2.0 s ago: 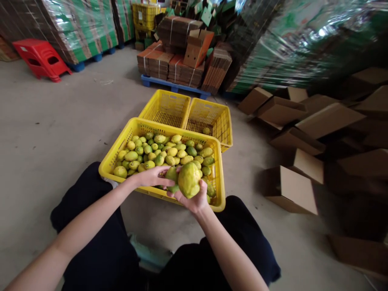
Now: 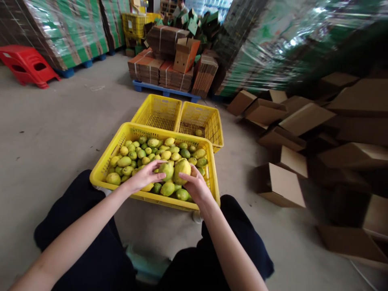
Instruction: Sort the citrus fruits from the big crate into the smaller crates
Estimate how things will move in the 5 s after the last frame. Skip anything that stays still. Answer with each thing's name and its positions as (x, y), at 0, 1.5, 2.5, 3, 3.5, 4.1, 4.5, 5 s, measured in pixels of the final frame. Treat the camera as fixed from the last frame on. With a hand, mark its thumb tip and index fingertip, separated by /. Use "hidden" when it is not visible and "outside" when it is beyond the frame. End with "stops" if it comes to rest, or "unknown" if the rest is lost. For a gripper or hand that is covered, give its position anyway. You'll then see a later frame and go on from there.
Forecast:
small green citrus fruit: (166, 171) (169, 161) (161, 166) (147, 173) (147, 172) (153, 174) (159, 174) (163, 175)
large bumpy yellow citrus fruit: (182, 171) (184, 168) (180, 163) (174, 167) (165, 168) (175, 177) (177, 179) (180, 179)
left hand: (167, 175)/(168, 163) (176, 162)/(174, 159) (159, 156)/(166, 157) (146, 161)/(155, 159) (143, 167)/(153, 165) (150, 167)/(161, 172) (156, 166)/(164, 170) (167, 171)/(163, 166)
right hand: (178, 172)/(183, 164) (182, 168)/(182, 165) (186, 155)/(182, 153) (178, 155)/(170, 156) (169, 161)/(163, 161) (177, 167)/(170, 171) (178, 168)/(170, 173) (180, 169)/(183, 168)

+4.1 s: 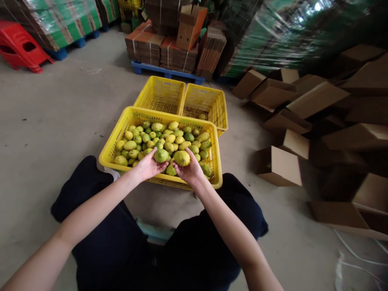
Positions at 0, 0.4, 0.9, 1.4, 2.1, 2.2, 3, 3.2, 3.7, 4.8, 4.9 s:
small green citrus fruit: (161, 155) (166, 155) (170, 155) (178, 150) (175, 150) (173, 152) (172, 144) (170, 143) (171, 143) (172, 135) (172, 135)
large bumpy yellow citrus fruit: (182, 158) (184, 159) (187, 158) (194, 151) (192, 156) (190, 156) (190, 147) (196, 147) (193, 137) (197, 140) (197, 140)
left hand: (157, 148)/(167, 153) (163, 147)/(171, 151) (174, 151)/(170, 147) (185, 159)/(175, 144) (179, 159)/(179, 144) (177, 160)/(177, 145) (166, 139)/(173, 135) (172, 137)/(174, 135) (169, 132)/(175, 132) (167, 129)/(176, 126) (167, 130)/(176, 126)
right hand: (184, 148)/(176, 152) (184, 148)/(177, 153) (187, 149)/(190, 149) (185, 156)/(199, 145) (185, 160)/(193, 148) (184, 161)/(192, 149) (198, 146)/(197, 141) (202, 139)/(194, 141) (201, 130)/(195, 129) (204, 132)/(196, 131) (204, 131)/(197, 132)

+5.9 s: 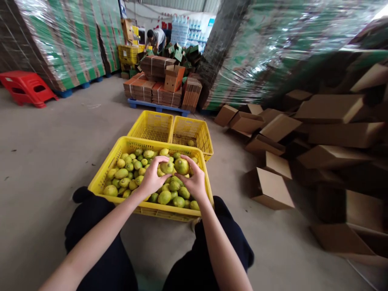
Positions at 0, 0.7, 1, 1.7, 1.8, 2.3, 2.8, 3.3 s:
small green citrus fruit: (167, 166) (170, 170) (171, 169) (163, 167) (164, 166) (163, 163) (167, 165) (171, 173)
large bumpy yellow citrus fruit: (182, 166) (184, 170) (186, 169) (187, 168) (184, 167) (185, 169) (187, 171) (186, 173)
left hand: (172, 173)/(168, 162) (167, 173)/(175, 167) (170, 175)/(174, 163) (166, 158)/(167, 161) (164, 158)/(165, 160) (160, 155)/(166, 154) (172, 169)/(168, 159) (170, 178)/(177, 170)
right hand: (176, 173)/(181, 157) (188, 176)/(180, 162) (183, 175)/(186, 162) (193, 157)/(187, 160) (191, 156)/(185, 160) (191, 159)/(180, 161) (184, 175)/(195, 167) (184, 176)/(189, 167)

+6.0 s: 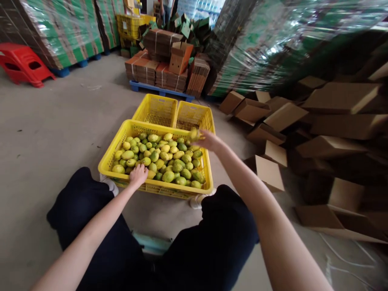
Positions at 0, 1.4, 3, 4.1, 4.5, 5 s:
oval yellow citrus fruit: hidden (155, 155) hidden (170, 153) (167, 150) (167, 155)
plump yellow-green citrus fruit: hidden (182, 166) (204, 155) (182, 154) (179, 151) (181, 157)
left hand: (145, 168)/(144, 169) (160, 160)/(156, 155) unknown

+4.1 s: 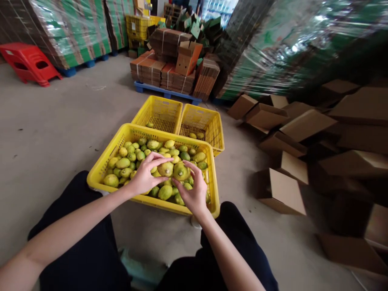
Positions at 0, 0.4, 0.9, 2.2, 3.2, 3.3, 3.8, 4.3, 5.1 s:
oval yellow citrus fruit: (166, 168) (162, 165) (163, 170) (164, 172) (154, 157) (151, 157) (146, 164) (147, 166) (162, 162)
plump yellow-green citrus fruit: (181, 171) (177, 168) (180, 174) (179, 174) (179, 159) (174, 162) (168, 171) (173, 173) (178, 167)
left hand: (169, 175)/(174, 159) (164, 171)/(169, 157) (163, 159)/(167, 172) (173, 174)/(168, 165) (154, 147)/(161, 151) (150, 149)/(159, 153) (142, 157)/(153, 166) (144, 158)/(151, 168) (169, 171)/(163, 155)
right hand: (175, 177)/(184, 164) (173, 173)/(180, 162) (180, 159)/(173, 169) (172, 169)/(175, 169) (182, 151)/(177, 151) (173, 157)/(171, 157) (167, 159)/(162, 169) (175, 163)/(168, 169) (172, 174)/(180, 160)

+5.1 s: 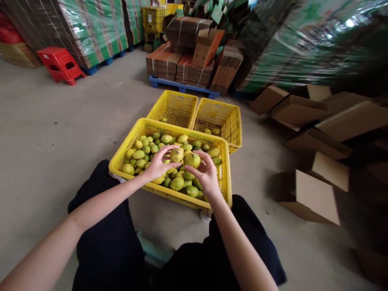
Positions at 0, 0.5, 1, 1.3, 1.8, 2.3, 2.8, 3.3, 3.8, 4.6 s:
oval yellow citrus fruit: (176, 154) (177, 153) (176, 152) (176, 153) (175, 149) (174, 156) (174, 156) (170, 159) (171, 155) (167, 151)
plump yellow-green citrus fruit: (192, 160) (192, 156) (192, 157) (193, 157) (193, 155) (189, 159) (189, 160) (185, 163) (185, 158) (186, 154)
left hand: (183, 163)/(178, 148) (179, 163)/(176, 148) (177, 162)/(173, 150) (175, 162)/(175, 153) (175, 159)/(173, 145) (171, 152)/(171, 149) (171, 150)/(173, 151) (171, 149)/(175, 156) (173, 150)/(175, 151) (165, 144)/(171, 145)
right hand: (186, 166)/(194, 154) (186, 161)/(197, 152) (187, 162)/(197, 153) (189, 165)/(197, 156) (187, 163)/(197, 152) (193, 157)/(191, 155) (192, 154)/(188, 154) (187, 153)/(184, 156) (188, 151)/(185, 152) (190, 151)/(192, 152)

